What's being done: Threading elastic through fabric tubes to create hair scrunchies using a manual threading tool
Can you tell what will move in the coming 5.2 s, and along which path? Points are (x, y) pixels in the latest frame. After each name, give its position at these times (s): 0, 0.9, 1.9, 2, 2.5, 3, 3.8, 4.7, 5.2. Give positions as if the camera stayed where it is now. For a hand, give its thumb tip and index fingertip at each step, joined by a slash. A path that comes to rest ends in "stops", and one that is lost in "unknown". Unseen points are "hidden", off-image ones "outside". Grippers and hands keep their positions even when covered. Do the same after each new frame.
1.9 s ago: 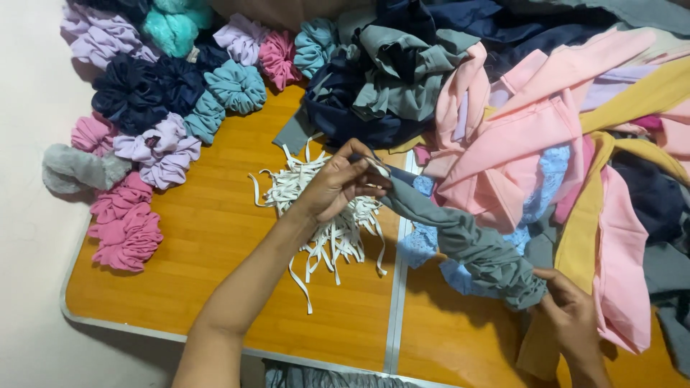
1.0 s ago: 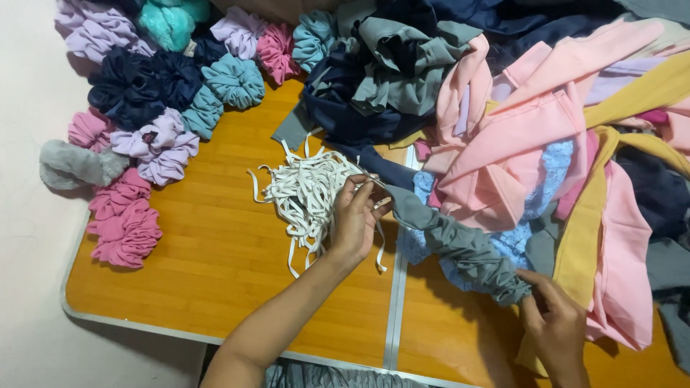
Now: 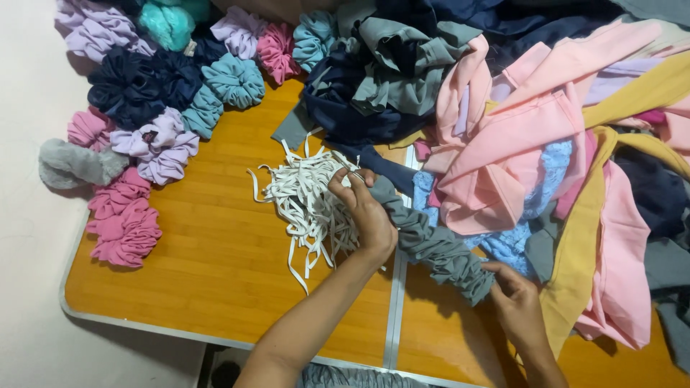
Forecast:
grey-green fabric tube: (433, 245) (444, 243) (444, 246) (441, 244) (460, 259) (447, 247) (455, 254) (460, 230) (451, 225)
thin wire threading tool: (437, 237) hidden hidden hidden hidden hidden hidden (446, 219) (443, 219)
left hand: (351, 179)/(352, 175) (368, 193)/(368, 186) (391, 217)/(395, 211) (393, 208)/(396, 206) (458, 251)/(461, 250) (408, 226)/(415, 226) (391, 206)/(397, 204) (393, 195)/(396, 189) (395, 194)/(395, 193)
right hand: (493, 284)/(480, 268) (509, 284)/(496, 262) (499, 277)/(491, 259) (501, 277)/(489, 256) (485, 266)/(469, 246) (489, 259)/(488, 240) (520, 278)/(520, 260) (515, 275)/(522, 267) (509, 276)/(509, 264)

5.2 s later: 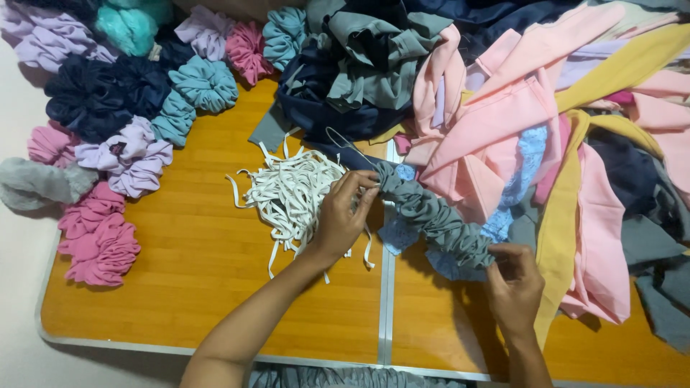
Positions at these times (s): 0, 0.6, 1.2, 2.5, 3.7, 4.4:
grey-green fabric tube: (433, 217) (428, 221) (411, 223) (413, 219) (414, 230) (416, 244)
thin wire threading tool: (426, 210) (422, 216) (422, 224) (489, 269) hidden (494, 274)
left hand: (376, 190)/(375, 188) (373, 189)/(371, 191) (334, 167)/(335, 164) (342, 164)/(341, 165) (336, 177)/(341, 177) (378, 208)/(382, 212)
right hand: (493, 262)/(492, 250) (488, 264)/(486, 253) (484, 268)/(481, 256) (473, 258)/(472, 248) (483, 254)/(479, 243) (456, 257)/(448, 247)

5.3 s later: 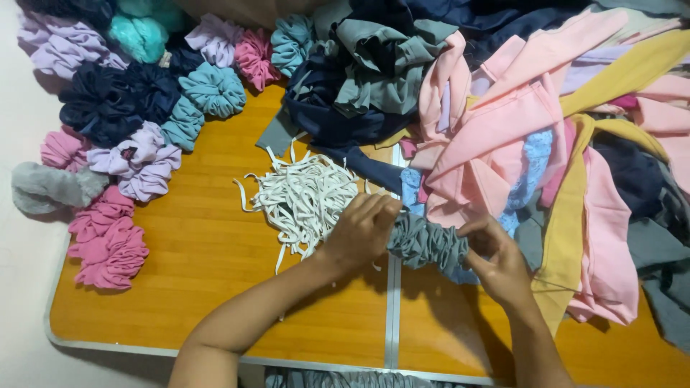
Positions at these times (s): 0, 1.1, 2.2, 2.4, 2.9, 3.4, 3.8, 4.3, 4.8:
grey-green fabric tube: (427, 242) (414, 229) (407, 225) (417, 235) (418, 247) (408, 220) (409, 234) (425, 244) (415, 225)
thin wire threading tool: (507, 269) (521, 269) (520, 267) (511, 265) (506, 266) (533, 269) (532, 275) (533, 272) (534, 268)
left hand: (392, 212)/(400, 211) (310, 174)/(314, 168) (303, 165)/(306, 163) (369, 204)/(374, 211) (380, 222)/(384, 222) (295, 163)/(301, 163) (357, 181)/(364, 182) (366, 252)/(383, 252) (305, 195)/(304, 193)
right hand: (464, 251)/(463, 233) (492, 259)/(489, 237) (492, 258)/(490, 234) (472, 250)/(468, 232) (462, 254)/(456, 235) (506, 249)/(511, 231) (472, 257)/(465, 242) (473, 258)/(467, 242) (511, 261)/(515, 241)

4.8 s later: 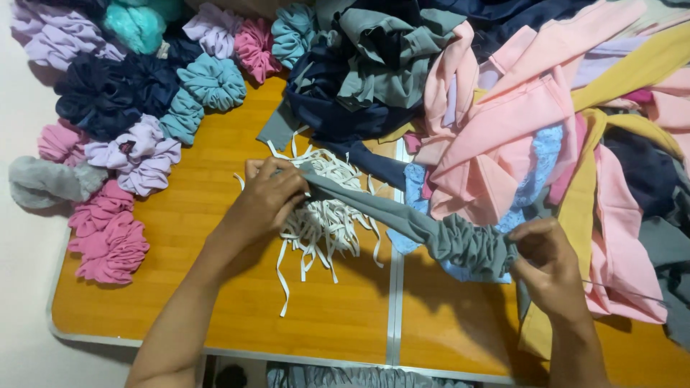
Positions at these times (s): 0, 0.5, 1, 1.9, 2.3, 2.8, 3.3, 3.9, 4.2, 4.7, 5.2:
grey-green fabric tube: (415, 224) (421, 251) (407, 228) (398, 228) (411, 234) (402, 231) (424, 236) (393, 217) (415, 241) (401, 218) (412, 232)
thin wire threading tool: (536, 267) (530, 267) (527, 265) (520, 260) (521, 264) (520, 265) (512, 265) (510, 259) (500, 258) (511, 260) (495, 258)
left hand: (303, 193)/(302, 192) (391, 259)/(393, 256) (334, 213)/(333, 213) (322, 213)/(322, 213) (380, 242)/(383, 240) (343, 222)/(346, 226) (392, 258)/(393, 260) (334, 209)/(332, 209) (390, 239)/(395, 237) (359, 215)/(365, 211) (393, 244)/(401, 237)
right hand: (513, 260)/(517, 240) (475, 253)/(473, 235) (492, 254)/(494, 236) (486, 245)/(492, 232) (465, 240)/(468, 227) (473, 241)/(478, 230) (460, 247)/(460, 227) (460, 237)/(467, 223) (453, 236)/(455, 221) (455, 228)/(459, 215) (432, 230)/(438, 215)

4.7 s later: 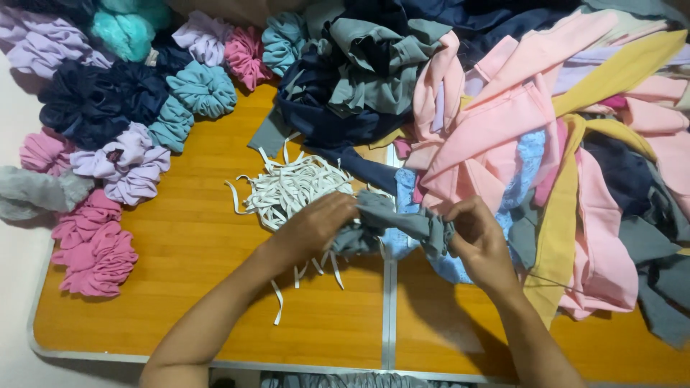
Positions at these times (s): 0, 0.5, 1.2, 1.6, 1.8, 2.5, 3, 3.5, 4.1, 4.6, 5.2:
grey-green fabric tube: (394, 222) (404, 235) (371, 208) (401, 238) (400, 242) (397, 224) (395, 242) (389, 225) (372, 290) (371, 290) (372, 281)
thin wire threading tool: (500, 261) (485, 260) (490, 262) (484, 260) (484, 261) (487, 262) (482, 262) (477, 265) (491, 274) stops
white elastic strip: hidden hidden hidden hidden hidden hidden hidden (390, 256) (393, 240) stops
left hand: (352, 219)/(357, 216) (386, 247)/(393, 240) (320, 198)/(324, 198) (392, 249)/(394, 242) (395, 252)/(396, 247) (381, 252)/(378, 249) (384, 243)/(391, 240) (385, 254)/(386, 253) (374, 256)/(381, 252) (386, 248)/(389, 244) (390, 245)/(388, 236)
right hand: (446, 231)/(450, 218) (423, 233)/(429, 218) (432, 229)/(441, 217) (420, 229)/(424, 212) (414, 231)/(420, 212) (427, 235)/(428, 216) (411, 231)/(412, 214) (409, 234)/(408, 221) (416, 227)/(426, 223) (406, 241)/(395, 236) (399, 244)/(397, 232)

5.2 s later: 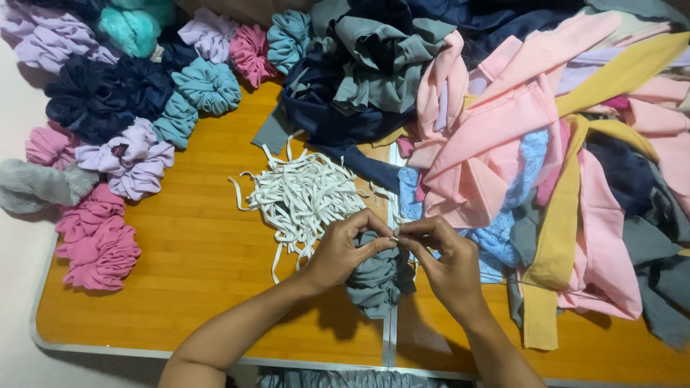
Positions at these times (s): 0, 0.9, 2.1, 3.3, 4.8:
grey-green fabric tube: (377, 276) (374, 251) (389, 226) (385, 212) (400, 228)
white elastic strip: (395, 238) (390, 209) (387, 192) (400, 171) (419, 183)
left hand: (396, 241)/(394, 232) (392, 217)/(386, 210) (389, 202)/(377, 207) (392, 178)/(393, 178) (409, 205)/(408, 182)
right hand: (404, 240)/(403, 228) (390, 216)/(389, 197) (393, 180)/(396, 178) (394, 186)/(402, 147) (452, 165)/(475, 176)

